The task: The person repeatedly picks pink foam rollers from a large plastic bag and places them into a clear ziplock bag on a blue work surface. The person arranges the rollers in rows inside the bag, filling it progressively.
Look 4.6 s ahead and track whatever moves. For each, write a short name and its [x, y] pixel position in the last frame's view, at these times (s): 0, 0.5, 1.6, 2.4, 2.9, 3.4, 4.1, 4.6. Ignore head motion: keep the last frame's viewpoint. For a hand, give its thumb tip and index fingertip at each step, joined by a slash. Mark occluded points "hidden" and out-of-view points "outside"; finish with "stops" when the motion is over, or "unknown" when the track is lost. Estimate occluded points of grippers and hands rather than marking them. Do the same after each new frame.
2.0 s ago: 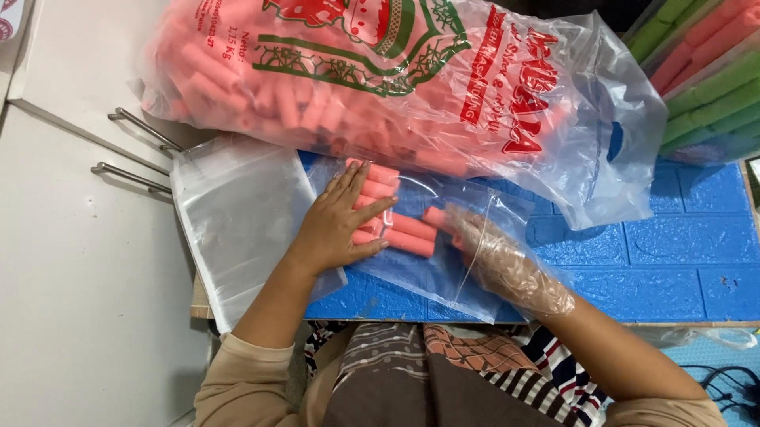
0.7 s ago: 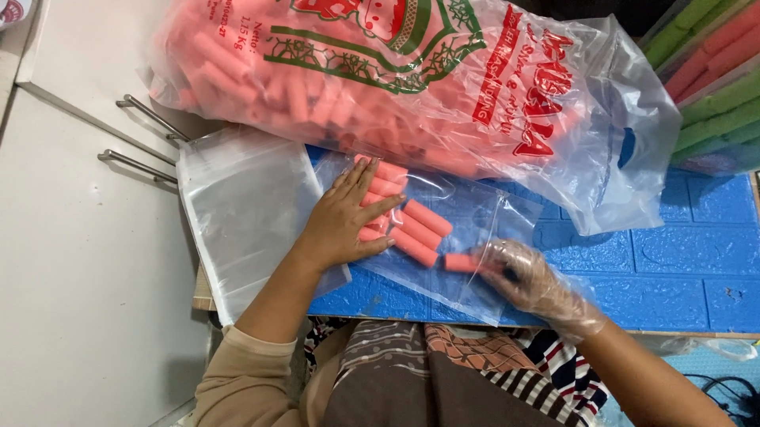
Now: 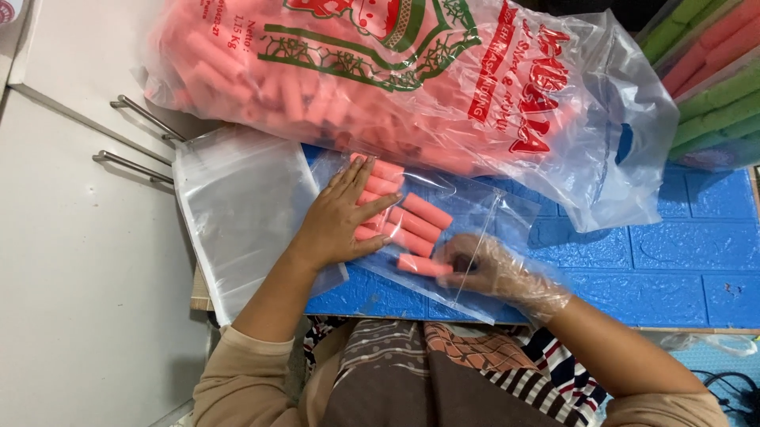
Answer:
pink foam roller: [425, 267] [419, 239] [409, 240] stops
pink foam roller: hidden hidden hidden hidden hidden hidden [648, 152] [527, 274]
right hand: [439, 284]/[442, 265] [430, 263]/[439, 253] [461, 280]/[464, 262] [565, 131]/[554, 133] [546, 105]/[539, 113] [537, 129]/[532, 114] [650, 179]/[641, 111] [527, 283]/[508, 267]

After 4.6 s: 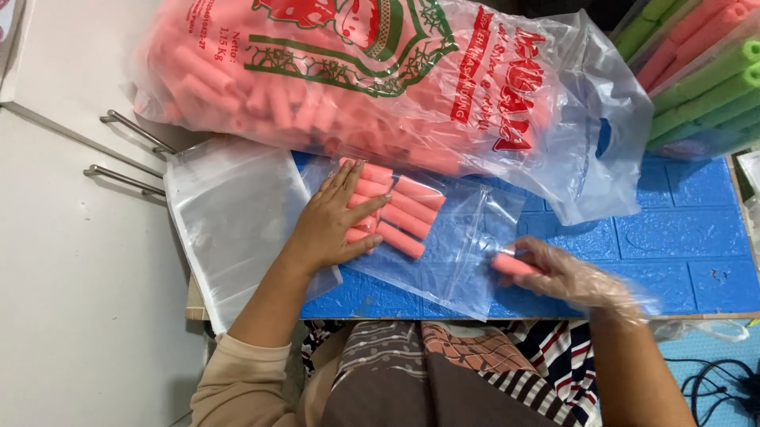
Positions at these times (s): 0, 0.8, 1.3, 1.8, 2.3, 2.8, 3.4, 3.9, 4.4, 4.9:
pink foam roller: [518, 267] [443, 262] [419, 265] [400, 254] stops
right hand: [518, 275]/[500, 261] [447, 277]/[444, 260] [431, 281]/[424, 254] [419, 271]/[428, 258] [424, 265]/[430, 235] [440, 234]/[440, 187] [450, 245]/[447, 191] [546, 234]/[536, 232] [594, 71]/[557, 75] [550, 98]/[536, 99]

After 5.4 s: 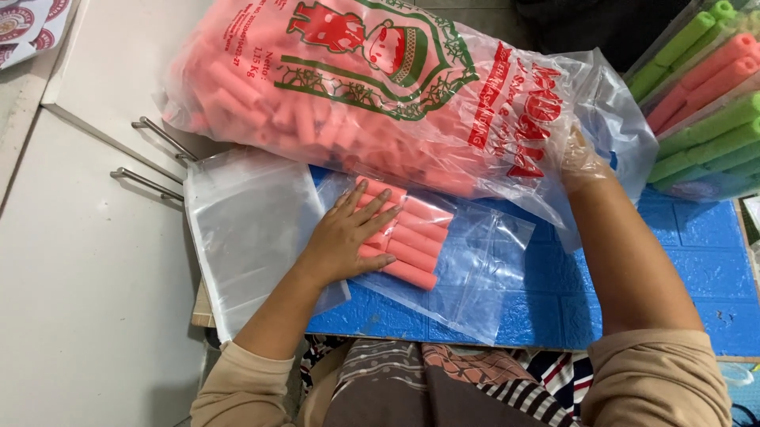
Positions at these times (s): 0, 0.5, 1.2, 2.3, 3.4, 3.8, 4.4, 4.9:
pink foam roller: hidden hidden [573, 159] [620, 172] [547, 306] [515, 300] [473, 290] [446, 286]
pink foam roller: hidden hidden hidden [600, 183] [558, 286] [514, 276] [486, 260] [483, 260]
left hand: [393, 261]/[399, 211] [394, 257]/[400, 208] [395, 258]/[401, 208] [395, 254]/[401, 208] [395, 255]/[401, 209] [393, 256]/[399, 212] [390, 290]/[401, 213] [388, 292]/[401, 213]
right hand: [544, 141]/[547, 136] [554, 146]/[568, 137] [570, 170]/[575, 153] [601, 189]/[605, 156] [553, 301]/[540, 290] [521, 290]/[494, 285] [492, 281]/[467, 276] [473, 281]/[466, 280]

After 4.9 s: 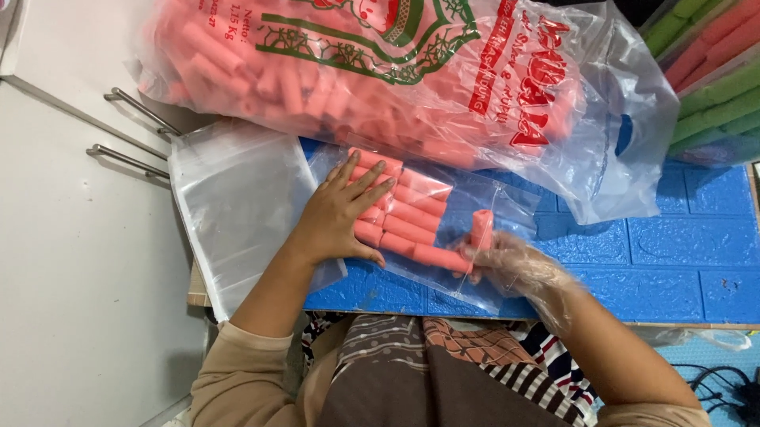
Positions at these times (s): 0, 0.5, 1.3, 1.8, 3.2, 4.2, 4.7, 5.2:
pink foam roller: [443, 259] [423, 252] [414, 243] stops
pink foam roller: [481, 231] [475, 229] [491, 236] [467, 230] [412, 219] [411, 227] [411, 226] [421, 228]
left hand: [384, 267]/[395, 184] [383, 268]/[393, 184] [385, 267]/[394, 184] [385, 266]/[394, 185] [386, 265]/[396, 185] [391, 253]/[400, 196] [387, 233]/[403, 194] [390, 241]/[407, 202]
right hand: [471, 253]/[463, 252] [451, 243]/[446, 243] [482, 254]/[482, 252] [483, 249]/[478, 228] [420, 273]/[419, 220] [432, 264]/[426, 221] stops

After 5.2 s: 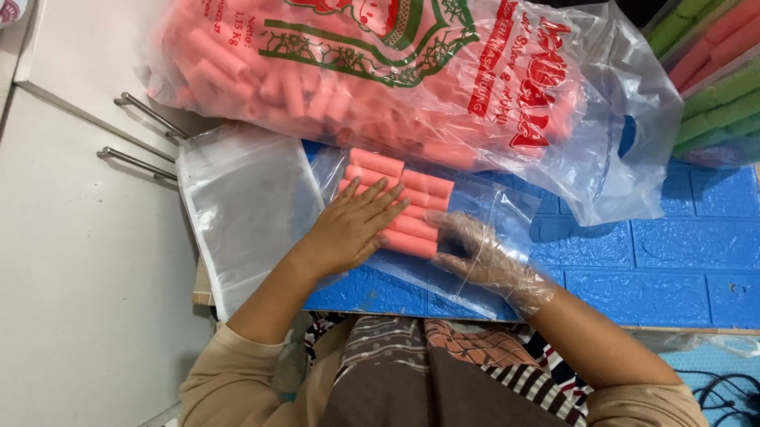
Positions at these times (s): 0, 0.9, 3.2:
left hand: [390, 240]/[408, 202] [404, 238]/[415, 201] [410, 234]/[416, 201]
right hand: [432, 258]/[429, 217] [448, 245]/[448, 218] [575, 123]/[580, 92]

